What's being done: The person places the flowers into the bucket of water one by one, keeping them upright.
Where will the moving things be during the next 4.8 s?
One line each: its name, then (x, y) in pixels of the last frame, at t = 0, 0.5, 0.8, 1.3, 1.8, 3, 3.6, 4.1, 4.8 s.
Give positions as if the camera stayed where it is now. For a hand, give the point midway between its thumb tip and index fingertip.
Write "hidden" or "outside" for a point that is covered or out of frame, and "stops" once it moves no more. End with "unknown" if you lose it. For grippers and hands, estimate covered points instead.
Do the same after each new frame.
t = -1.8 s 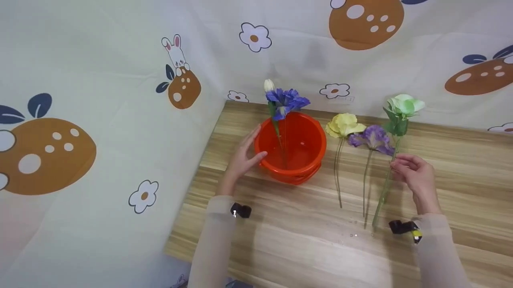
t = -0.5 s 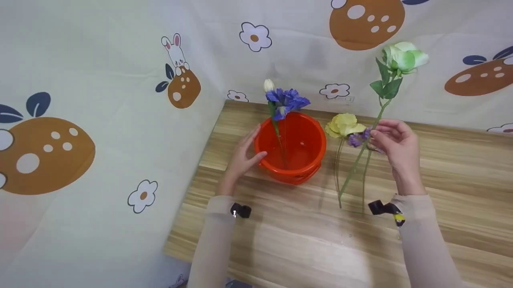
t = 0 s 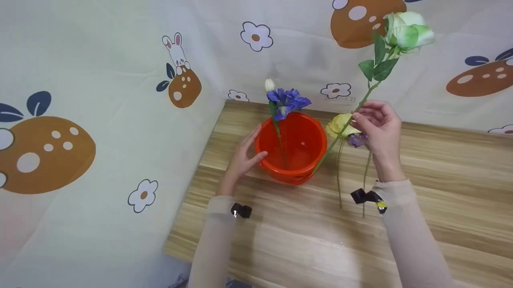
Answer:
pale green rose with leaves: (382, 70) (356, 68) (330, 83) (302, 93) stops
right hand: (355, 113) (330, 109) (314, 119) (297, 128) (294, 131) (301, 125) (333, 117) (363, 130) (373, 157)

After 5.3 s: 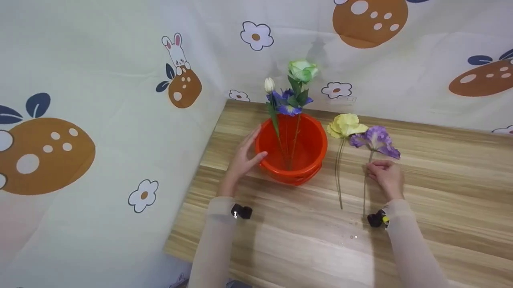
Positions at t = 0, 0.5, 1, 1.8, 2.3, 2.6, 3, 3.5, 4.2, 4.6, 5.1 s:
light purple flower: (375, 141) (375, 140) (378, 139) (396, 116) (397, 89) (392, 74) (376, 63) (344, 72) (313, 96) (307, 99) (301, 101)
right hand: (367, 167) (365, 169) (367, 168) (375, 144) (369, 121) (361, 108) (345, 101) (320, 107) (299, 126) (298, 129) (294, 132)

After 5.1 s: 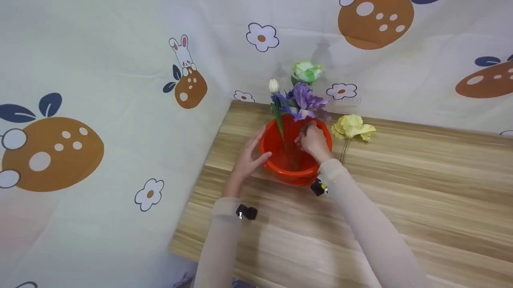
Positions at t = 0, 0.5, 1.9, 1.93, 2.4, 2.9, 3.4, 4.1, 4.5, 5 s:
light purple flower: (306, 102) (314, 104) (323, 108) stops
yellow flower: (352, 128) (352, 128) (352, 128) (352, 128) (352, 128) (352, 128) (353, 126) (357, 123) (360, 117) (364, 108)
right hand: (299, 133) (302, 135) (345, 134) (345, 135) (349, 147) (345, 156) (339, 160) (342, 157) (345, 154) (349, 146)

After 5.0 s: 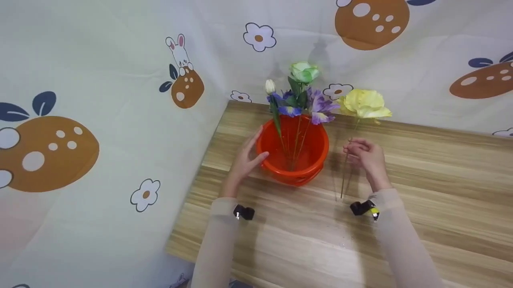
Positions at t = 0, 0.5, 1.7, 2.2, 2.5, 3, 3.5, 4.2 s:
yellow flower: (364, 106) (375, 88) (377, 79) (341, 94) (332, 91) (320, 96) (321, 98) (335, 102)
right hand: (346, 146) (350, 134) (330, 119) (314, 130) (312, 132) (306, 135) (305, 137) (326, 134)

